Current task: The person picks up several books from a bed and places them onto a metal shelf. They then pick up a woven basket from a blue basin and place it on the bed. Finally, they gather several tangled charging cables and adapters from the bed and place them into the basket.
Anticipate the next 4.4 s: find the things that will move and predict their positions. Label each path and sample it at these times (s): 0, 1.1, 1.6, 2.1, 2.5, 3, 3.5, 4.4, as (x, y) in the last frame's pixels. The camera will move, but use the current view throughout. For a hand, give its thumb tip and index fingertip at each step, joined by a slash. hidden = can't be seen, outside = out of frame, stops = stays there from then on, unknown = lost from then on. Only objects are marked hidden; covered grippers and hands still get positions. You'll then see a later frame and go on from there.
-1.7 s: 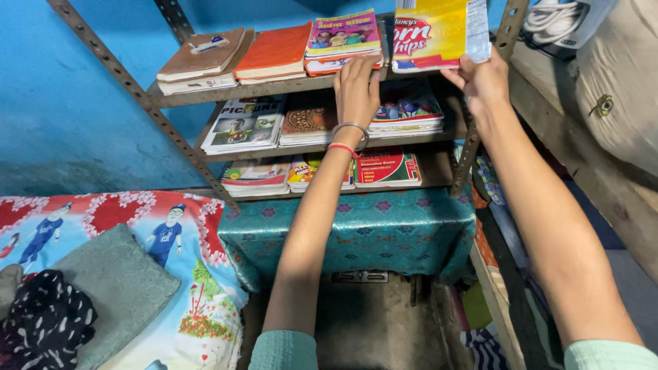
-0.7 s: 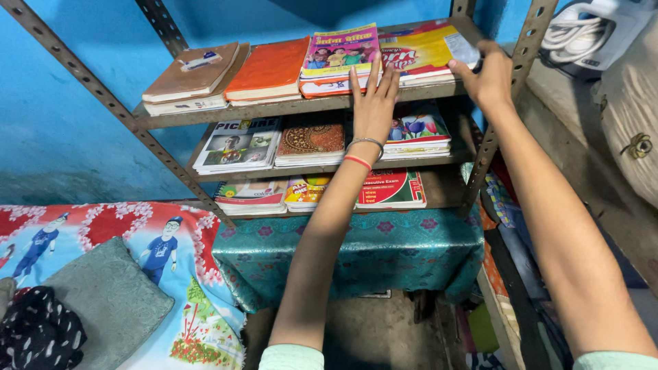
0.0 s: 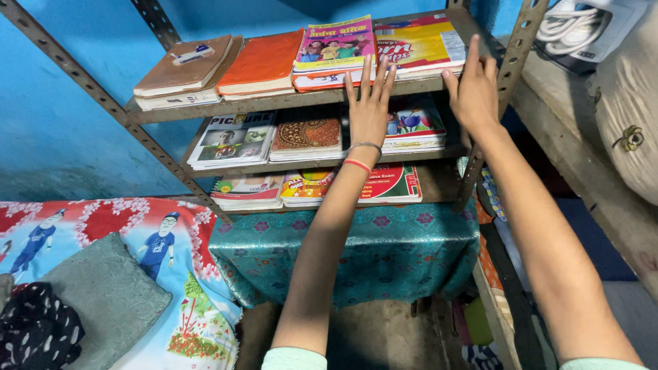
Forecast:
left hand: (370, 103)/(393, 63) (324, 159)/(331, 125) (276, 184)/(274, 154) (218, 203)/(217, 175) (175, 219)/(166, 193) (151, 227)/(145, 203) (138, 236)/(132, 210) (94, 275)/(92, 251)
right hand: (444, 74)/(479, 34) (374, 149)/(390, 119) (310, 177)/(321, 148) (251, 199)/(262, 171) (211, 214)/(220, 187) (196, 220)/(205, 193) (176, 228)/(186, 200) (134, 276)/(152, 246)

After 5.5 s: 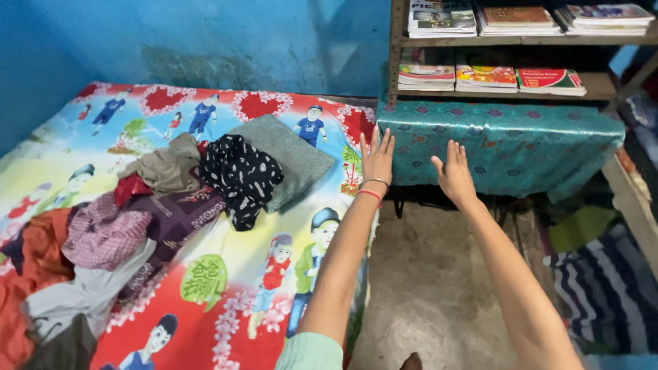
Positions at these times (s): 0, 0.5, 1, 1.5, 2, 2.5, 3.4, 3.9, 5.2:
red plastic chair: hidden outside outside outside outside outside outside outside (648, 284)
blue plastic basin: hidden outside outside outside outside outside outside outside (537, 272)
round woven basket: hidden hidden hidden outside outside outside outside outside (542, 289)
left hand: (384, 157)/(392, 135) (392, 182)/(403, 158) (414, 216)/(428, 190) (419, 257)/(436, 231) (490, 299)/(516, 274) (612, 368)/(640, 347) outside outside outside
right hand: (433, 160)/(454, 141) (440, 191)/(462, 171) (464, 225)/(489, 206) (485, 281)/(515, 260) (595, 342)/(637, 328) outside outside outside outside

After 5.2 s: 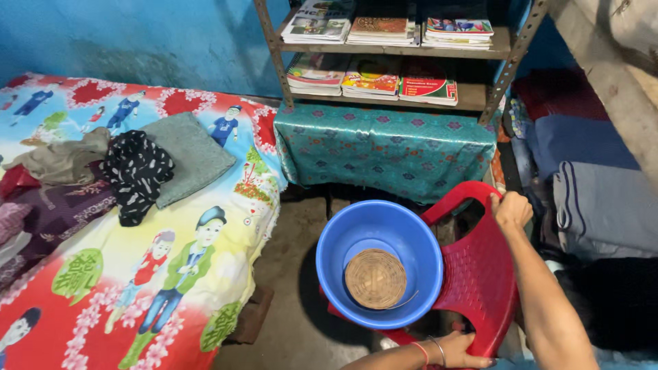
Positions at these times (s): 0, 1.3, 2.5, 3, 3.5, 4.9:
red plastic chair: (465, 272) (478, 251) stops
blue plastic basin: (378, 264) (400, 253) stops
round woven basket: (375, 279) (391, 263) (381, 237) (354, 227) (307, 242) (195, 216)
left hand: (491, 365)/(473, 344) (381, 280)/(379, 274) (373, 261)/(349, 258) (343, 253)/(333, 256) (297, 265)/(292, 268) (212, 240)/(188, 243)
right hand: (490, 192)/(505, 199) (407, 268)/(414, 254) (398, 258)/(401, 252) (380, 245)/(383, 237) (332, 256)/(335, 248) (228, 224)/(235, 218)

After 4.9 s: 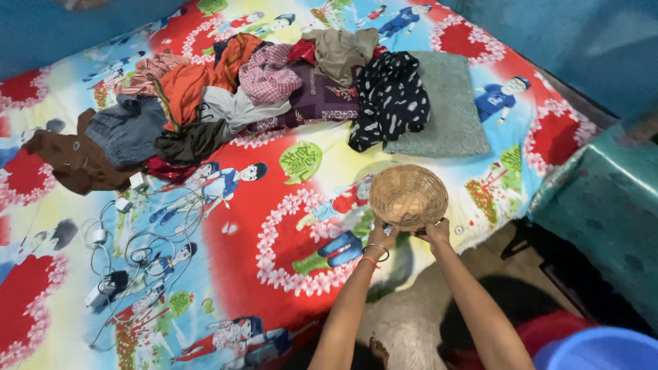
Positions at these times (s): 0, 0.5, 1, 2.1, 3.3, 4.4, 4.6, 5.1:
round woven basket: (408, 197) (413, 170) (410, 178) (410, 178) hidden hidden hidden hidden
short black cable: (141, 255) (141, 255) (141, 255) (141, 255) (141, 255) (153, 251) (155, 250) (160, 243)
left hand: (401, 224)/(377, 206) (396, 208)/(368, 196) (384, 211)/(361, 201) (260, 232)/(240, 224) (155, 251)/(151, 251) (167, 254)/(162, 253) (167, 252)/(162, 252) (158, 238)/(160, 232)
right hand: (424, 217)/(433, 214) (413, 201)/(416, 199) (410, 207)/(409, 206) (292, 209)/(296, 208) (183, 235)/(182, 232) (169, 249)/(171, 250) (173, 251)/(174, 250) (166, 234)/(159, 223)

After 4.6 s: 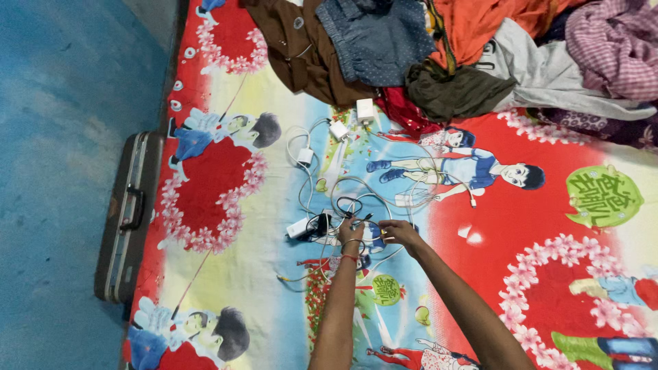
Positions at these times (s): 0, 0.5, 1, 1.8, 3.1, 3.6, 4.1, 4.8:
short black cable: (351, 208) (378, 217) (414, 213) (451, 212) (433, 220) (462, 232) (473, 244) (456, 219)
left hand: (367, 220)/(356, 213) (379, 210)/(384, 204) (411, 208)/(414, 198) (447, 211)/(456, 210) (415, 193)/(430, 188) (450, 232)/(465, 220) (476, 266)/(492, 252) (456, 209)/(466, 192)
right hand: (385, 229)/(378, 224) (399, 217)/(393, 198) (423, 200)/(421, 199) (456, 197)/(449, 198) (455, 251)/(447, 243) (476, 224)/(474, 216) (479, 219)/(474, 214) (466, 240)/(452, 229)

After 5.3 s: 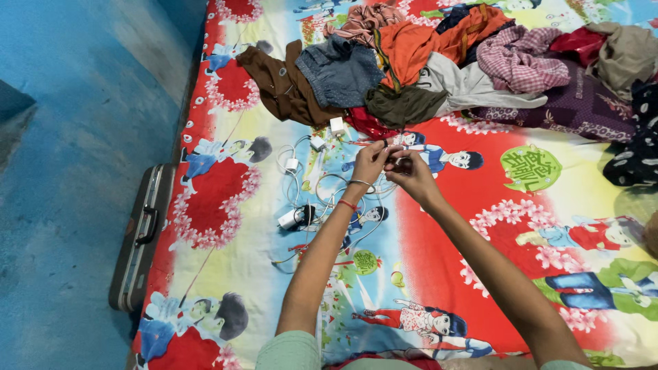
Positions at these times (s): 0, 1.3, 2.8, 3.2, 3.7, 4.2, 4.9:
short black cable: (394, 156) (506, 164) (637, 237) outside outside stops
left hand: (388, 148)/(393, 142) (486, 165)/(490, 166) (598, 228)/(596, 210) (579, 214)/(576, 197) (547, 198)/(542, 179) (505, 194)/(500, 175) (427, 193)/(417, 178)
right hand: (389, 172)/(394, 157) (496, 169)/(496, 159) outside outside (613, 191)/(616, 189) (564, 183)/(570, 183) (477, 175)/(480, 176)

